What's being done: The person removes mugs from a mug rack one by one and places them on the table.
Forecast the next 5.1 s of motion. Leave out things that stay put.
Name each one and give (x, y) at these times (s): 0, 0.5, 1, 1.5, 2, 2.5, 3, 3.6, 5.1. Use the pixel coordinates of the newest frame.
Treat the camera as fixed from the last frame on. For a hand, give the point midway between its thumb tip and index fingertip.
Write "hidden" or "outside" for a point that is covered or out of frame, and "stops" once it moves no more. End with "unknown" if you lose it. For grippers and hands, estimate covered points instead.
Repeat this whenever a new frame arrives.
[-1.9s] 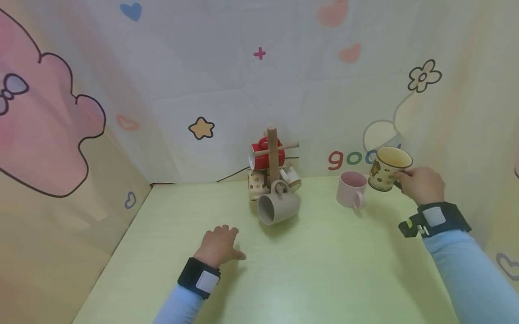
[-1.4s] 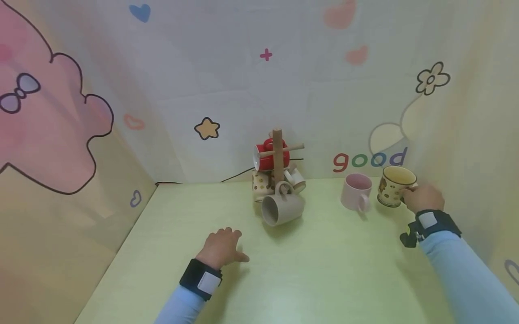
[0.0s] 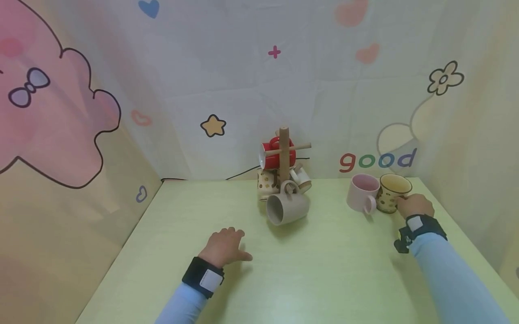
left hand: (252, 242) (252, 238) (253, 227) (253, 210) (261, 180) (273, 161) (273, 160) (278, 162) (271, 154)
right hand: (394, 203) (397, 203) (394, 194) (363, 175) (325, 163) (308, 149) (305, 148) (304, 144) (302, 148)

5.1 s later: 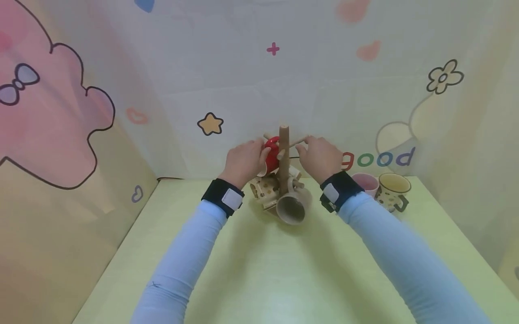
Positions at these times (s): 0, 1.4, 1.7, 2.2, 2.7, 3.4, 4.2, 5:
red mug with white inside: (272, 156) (268, 159) (267, 160) (262, 163) (261, 165) (264, 170) stops
wooden mug rack: (284, 167) (283, 160) (283, 160) (280, 164) (279, 166) (278, 166) (276, 163) (275, 162)
left hand: (269, 154) (273, 140) (272, 141) (266, 142) (263, 145) (262, 152) stops
right hand: (301, 147) (282, 164) (283, 164) (285, 164) (289, 159) (291, 155) (292, 150) (293, 149)

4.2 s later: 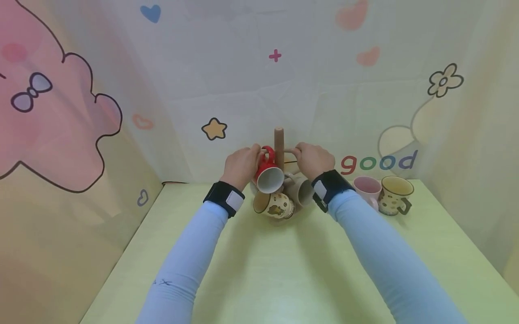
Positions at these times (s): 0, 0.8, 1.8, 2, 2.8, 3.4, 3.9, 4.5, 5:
left hand: (265, 158) (265, 158) (267, 159) (266, 159) (262, 161) (253, 168) (257, 179) (268, 181) (271, 179)
right hand: (294, 153) (295, 152) (295, 150) (295, 150) (296, 150) (310, 162) (311, 193) (305, 221) (304, 225)

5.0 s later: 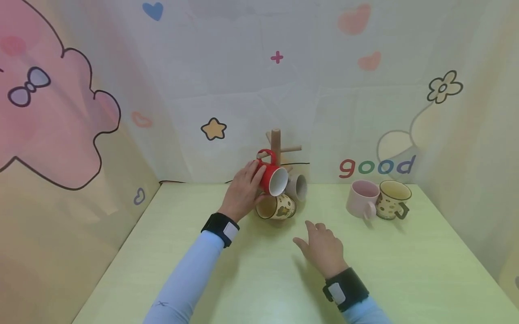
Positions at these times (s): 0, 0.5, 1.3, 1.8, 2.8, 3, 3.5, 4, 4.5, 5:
red mug with white inside: (270, 177) (271, 178) (272, 177) (268, 177) (253, 188) (252, 190) (264, 209) (287, 235) (297, 254) (300, 266)
left hand: (270, 180) (272, 180) (272, 180) (268, 180) (256, 190) (257, 192) (268, 203) (290, 225) (300, 241) (301, 254)
right hand: (303, 227) (304, 228) (306, 230) (306, 229) (317, 228) (317, 229) (319, 227) (316, 225) (308, 231) (308, 249)

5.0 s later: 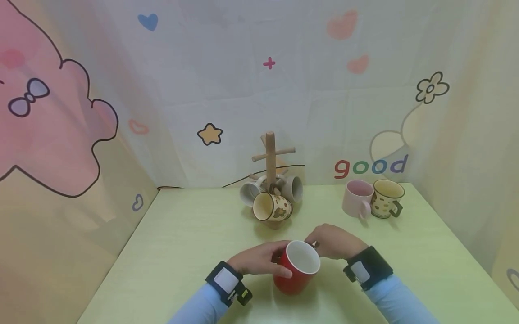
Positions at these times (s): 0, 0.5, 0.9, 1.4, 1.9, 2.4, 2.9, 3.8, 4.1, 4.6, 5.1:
red mug with white inside: (297, 265) (294, 257) (295, 245) (309, 224) (323, 207) (330, 198) stops
left hand: (298, 253) (291, 243) (286, 231) (276, 234) (250, 234) stops
right hand: (305, 249) (308, 248) (311, 245) (322, 231) (330, 215) (334, 207) (333, 204) (332, 202) (332, 202) (331, 203) (331, 208)

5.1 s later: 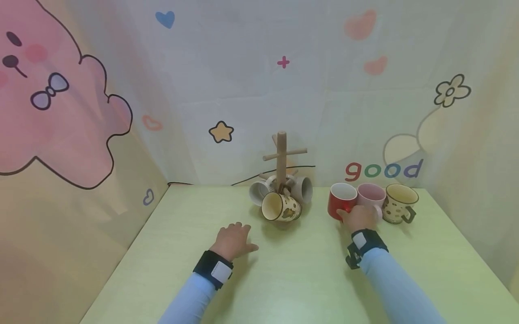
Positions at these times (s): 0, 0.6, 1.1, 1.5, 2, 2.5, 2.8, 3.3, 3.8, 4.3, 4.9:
left hand: (257, 234) (257, 233) (260, 230) (265, 224) (264, 220) (255, 202) (257, 189) (264, 175) (268, 175) (267, 177) (265, 184)
right hand: (341, 210) (342, 203) (328, 218) (317, 218) (309, 222) (304, 216) (300, 212) (292, 202) (288, 197) (291, 196) (295, 192)

